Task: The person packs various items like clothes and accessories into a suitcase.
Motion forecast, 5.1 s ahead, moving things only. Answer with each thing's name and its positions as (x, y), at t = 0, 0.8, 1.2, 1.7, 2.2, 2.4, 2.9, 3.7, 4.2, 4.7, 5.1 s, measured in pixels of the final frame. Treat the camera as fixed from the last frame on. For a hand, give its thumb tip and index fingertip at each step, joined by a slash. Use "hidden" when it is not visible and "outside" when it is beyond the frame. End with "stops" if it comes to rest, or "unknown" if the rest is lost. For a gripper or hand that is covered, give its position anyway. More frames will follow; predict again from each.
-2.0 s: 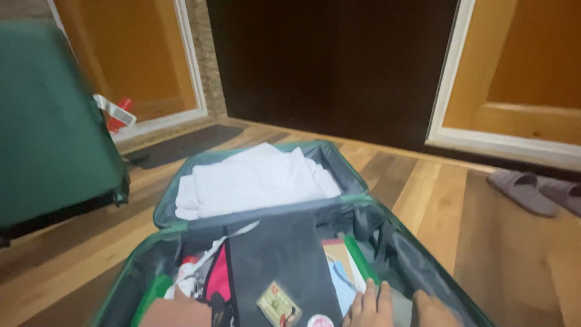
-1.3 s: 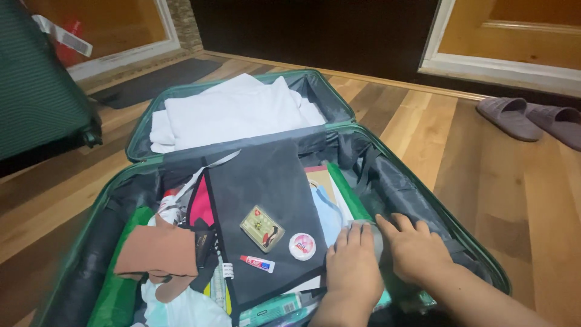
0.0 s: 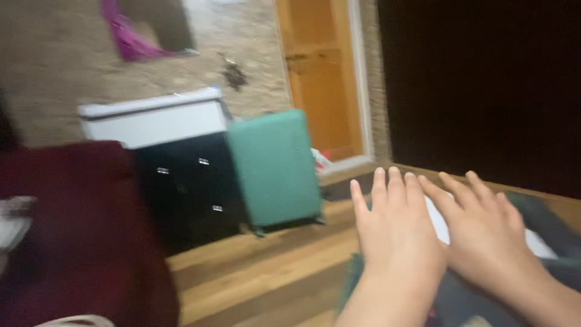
left hand: (433, 229)/(406, 170) (23, 252)/outside outside outside outside unknown
right hand: (421, 236)/(424, 175) (75, 262)/(64, 156) outside outside outside outside outside outside outside outside outside

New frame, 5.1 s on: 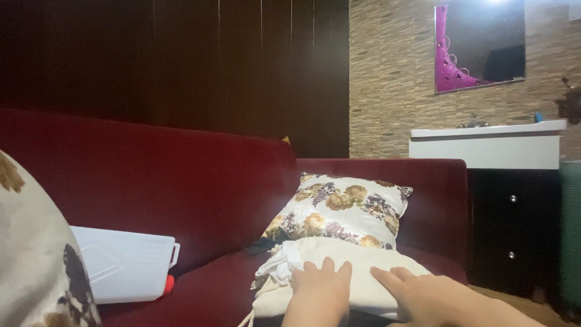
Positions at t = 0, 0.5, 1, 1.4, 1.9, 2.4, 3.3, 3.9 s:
cream drawstring bag with white gloves: (356, 275) (355, 273) (360, 275) (385, 242) (570, 207) outside hidden hidden
left hand: (339, 298)/(343, 270) (336, 282)/(340, 274) (342, 277)/(342, 270) (360, 244)/(362, 234) (543, 212)/(546, 184) outside unknown
right hand: (397, 326)/(377, 270) (382, 319)/(378, 266) (401, 294)/(376, 264) (424, 263)/(401, 226) outside unknown

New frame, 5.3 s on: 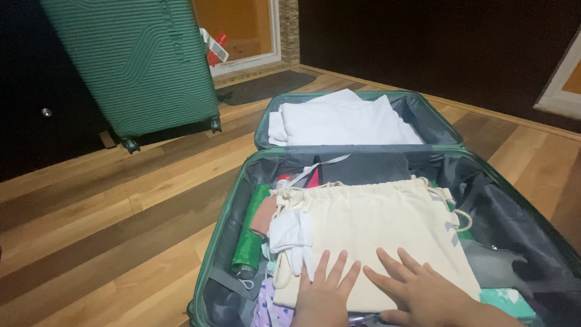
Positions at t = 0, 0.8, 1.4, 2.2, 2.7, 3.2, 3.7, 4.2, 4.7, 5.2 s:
left hand: (346, 307)/(356, 263) (353, 291)/(350, 280) (375, 277)/(369, 230) (370, 177)/(360, 123) (341, 56)/outside unknown
right hand: (386, 321)/(364, 269) (391, 289)/(372, 258) (388, 268)/(377, 220) (384, 189)/(400, 141) (347, 65)/(375, 6) unknown

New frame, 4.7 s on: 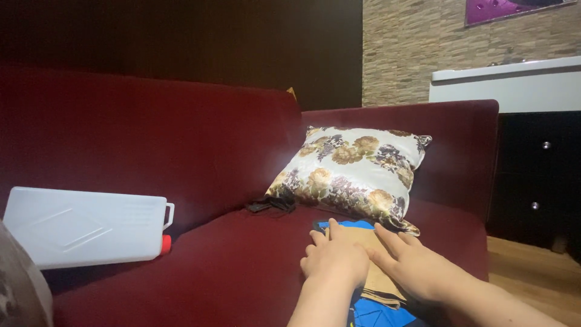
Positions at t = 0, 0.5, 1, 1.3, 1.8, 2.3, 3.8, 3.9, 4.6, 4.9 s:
blue pouch with folded tan cloth: (372, 268) (377, 263) (387, 264) (390, 259) (399, 253) (424, 246) hidden hidden hidden hidden
left hand: (358, 246)/(326, 219) (358, 246)/(341, 226) (369, 249)/(328, 238) (372, 240)/(359, 232) (381, 240)/(376, 218) (413, 231)/(396, 206) unknown
right hand: (373, 253)/(384, 228) (373, 250)/(399, 226) (394, 256)/(388, 277) (398, 247)/(391, 264) (411, 249)/(400, 264) (446, 236)/(427, 251) unknown

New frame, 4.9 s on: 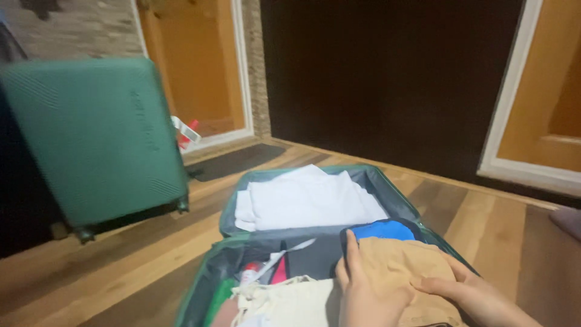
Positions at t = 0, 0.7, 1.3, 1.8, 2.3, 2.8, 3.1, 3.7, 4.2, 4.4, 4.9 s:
blue pouch with folded tan cloth: (404, 282) (422, 288) (436, 296) (407, 311) stops
left hand: (405, 295)/(343, 229) (427, 303)/(401, 265) (426, 305)/(397, 268) outside/(399, 286) outside/(382, 302) outside/(379, 289) (369, 326)/(361, 287) (291, 320)/(280, 298) (277, 302)/(267, 298) (264, 303)/(254, 302) outside/(249, 302)
right hand: (419, 275)/(415, 258) (431, 300)/(430, 267) (432, 312)/(422, 278) (434, 317)/(424, 274) outside/(415, 296) (403, 317)/(409, 283) (385, 303)/(383, 264) outside/(303, 301) (301, 306)/(298, 290) (283, 306)/(281, 294) outside/(264, 301)

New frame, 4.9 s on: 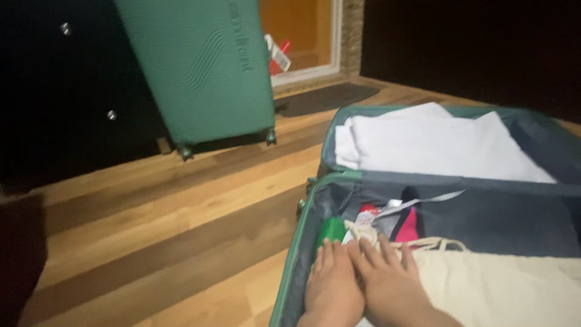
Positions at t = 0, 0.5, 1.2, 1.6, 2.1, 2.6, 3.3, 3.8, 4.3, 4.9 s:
left hand: (353, 273)/(333, 241) (358, 267)/(351, 248) (402, 256)/(374, 224) (433, 295)/(431, 274) (367, 275)/(368, 267) (365, 288)/(356, 257) (485, 292)/(464, 246) (456, 308)/(434, 263) outside/(423, 308) (480, 306)/(457, 259)
right hand: (362, 285)/(351, 243) (347, 306)/(336, 258) (408, 298)/(404, 246) (454, 311)/(478, 274) outside outside (489, 301)/(493, 255) (459, 312)/(463, 262) outside outside/(488, 272)

